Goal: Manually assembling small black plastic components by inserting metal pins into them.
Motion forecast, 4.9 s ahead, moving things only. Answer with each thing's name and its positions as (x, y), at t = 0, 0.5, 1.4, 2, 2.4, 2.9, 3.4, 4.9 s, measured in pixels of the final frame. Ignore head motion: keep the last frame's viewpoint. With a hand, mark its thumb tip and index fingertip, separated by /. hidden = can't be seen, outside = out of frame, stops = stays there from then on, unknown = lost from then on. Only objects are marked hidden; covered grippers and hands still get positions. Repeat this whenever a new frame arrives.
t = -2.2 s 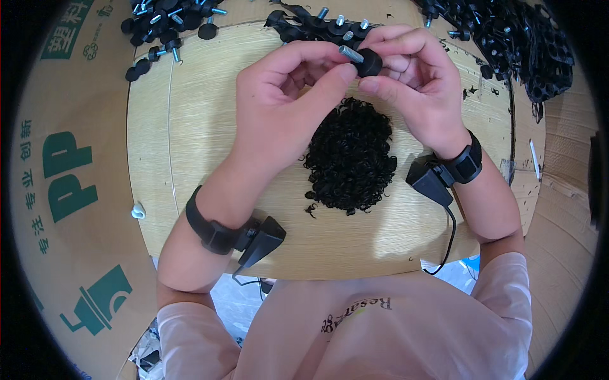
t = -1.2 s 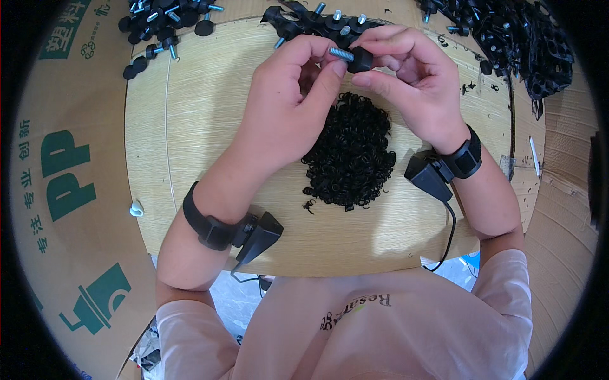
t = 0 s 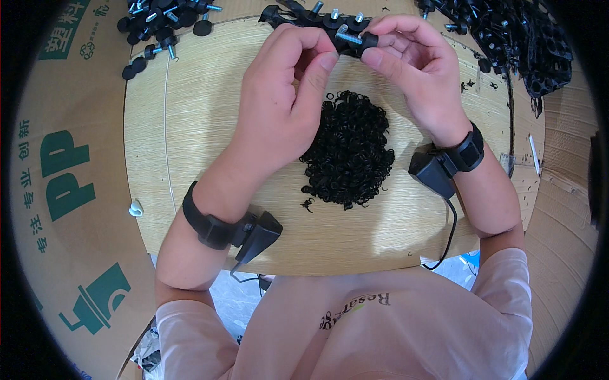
black rubber foot with metal bolt: (362, 41) (386, 36) (409, 97) (412, 19) (368, 69) hidden hidden hidden
black rubber molding strip with holes: (319, 21) (319, 21) (319, 21) (319, 21) (319, 21) (319, 21) (326, 30) (325, 31)
left hand: (329, 58)/(328, 51) (327, 58)/(326, 54) (268, 35)/(266, 32) (366, 127)/(361, 125) (347, 76)/(339, 66) (274, 17)/(279, 4) (322, 80)/(334, 63) (343, 84)/(342, 57)
right hand: (371, 62)/(369, 27) (417, 35)/(390, 22) (410, 64)/(388, 81) (433, 17)/(416, 4) (378, 84)/(373, 51) (398, 49)/(387, 36) (366, 44)/(361, 33) (369, 33)/(364, 31)

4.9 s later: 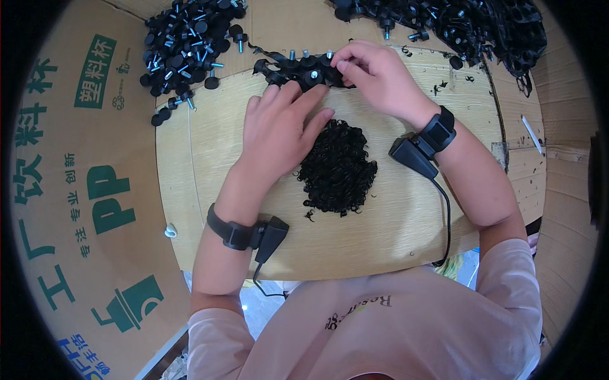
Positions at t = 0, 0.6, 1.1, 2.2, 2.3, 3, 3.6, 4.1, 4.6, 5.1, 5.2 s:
black rubber foot with metal bolt: (339, 69) (352, 66) (327, 95) (326, 102) (325, 102) (325, 102) (330, 102) (335, 98) (333, 86) (326, 96) (324, 97)
left hand: (325, 114)/(322, 92) (281, 104)/(294, 96) (280, 131)/(287, 136) (318, 112)/(315, 96) (318, 112)/(315, 96) (314, 112)/(316, 98) (316, 111)/(319, 100) (309, 107)/(307, 94) (312, 107)/(315, 94) (309, 107)/(311, 91) (308, 107)/(310, 91)
right hand: (341, 65)/(337, 64) (357, 57)/(357, 49) (331, 112)/(320, 81) (334, 120)/(330, 103) (333, 120)/(331, 102) (333, 117)/(329, 106) (340, 116)/(332, 88) (342, 109)/(331, 88) (344, 102)/(339, 87) (335, 112)/(327, 82) (335, 114)/(324, 82)

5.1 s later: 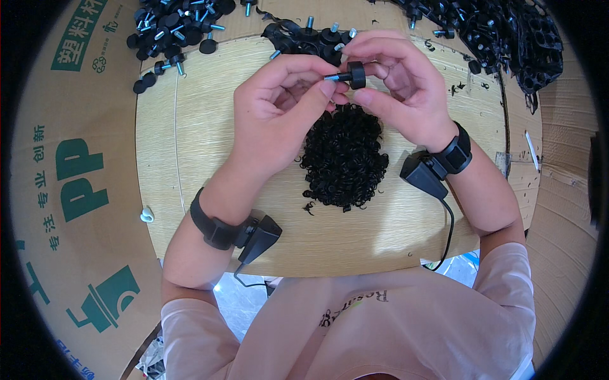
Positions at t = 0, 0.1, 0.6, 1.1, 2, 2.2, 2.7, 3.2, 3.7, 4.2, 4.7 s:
black rubber foot with metal bolt: (352, 75) (348, 76) (343, 84) (350, 81) (338, 108) (347, 98) (412, 65) (435, 43) (360, 72) (354, 85) (397, 24)
left hand: (328, 84)/(332, 66) (327, 84)/(331, 66) (326, 85)/(328, 70) (331, 92)/(333, 71) (308, 94)/(312, 88) (293, 83)/(294, 80) (138, 68)/(140, 66) (133, 85)/(134, 82) (331, 85)/(343, 64) (333, 88)/(340, 77) (345, 101)/(348, 93)
right hand: (359, 95)/(358, 60) (357, 98)/(351, 59) (351, 97)/(346, 67) (355, 99)/(350, 65) (344, 117)/(336, 97) (347, 114)/(345, 91) (408, 78)/(411, 55) (444, 35)/(436, 26) (364, 93)/(365, 47) (360, 102)/(358, 70) (406, 23)/(396, 18)

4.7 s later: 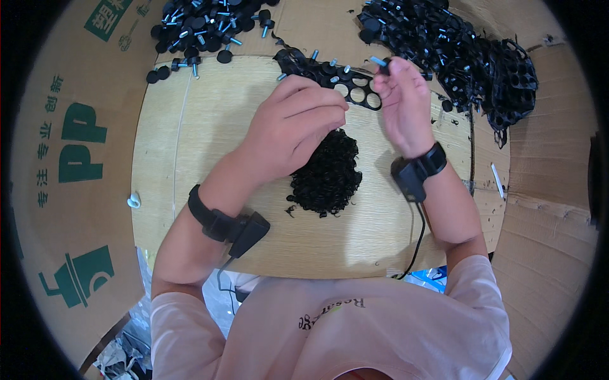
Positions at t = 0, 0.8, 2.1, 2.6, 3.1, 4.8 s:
black rubber foot with metal bolt: (384, 66) (385, 61) (342, 96) (180, 49) hidden hidden
left hand: (334, 123)/(337, 117) (334, 139)/(350, 132) (314, 97)/(316, 95) (182, 44)/(190, 61) (157, 51)/(173, 58) (303, 99)/(327, 85)
right hand: (391, 66)/(384, 61) (399, 61)/(388, 57) (349, 110)/(346, 89) (351, 104)/(346, 89) (367, 87)/(361, 81) (345, 70)/(341, 67)

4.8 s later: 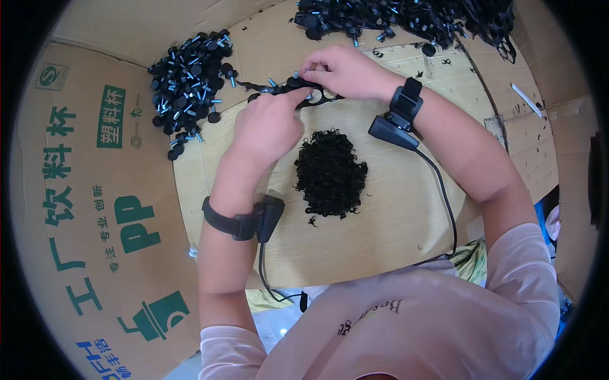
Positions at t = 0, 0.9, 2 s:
black rubber foot with metal bolt: (306, 78) (335, 22) (299, 85)
black rubber molding strip with holes: (290, 89) (304, 84) (282, 77)
left hand: (285, 119)/(303, 94) (286, 116)/(303, 89) (295, 96)/(291, 77)
right hand: (309, 74)/(306, 72) (342, 18)/(337, 20) (306, 94)/(298, 73)

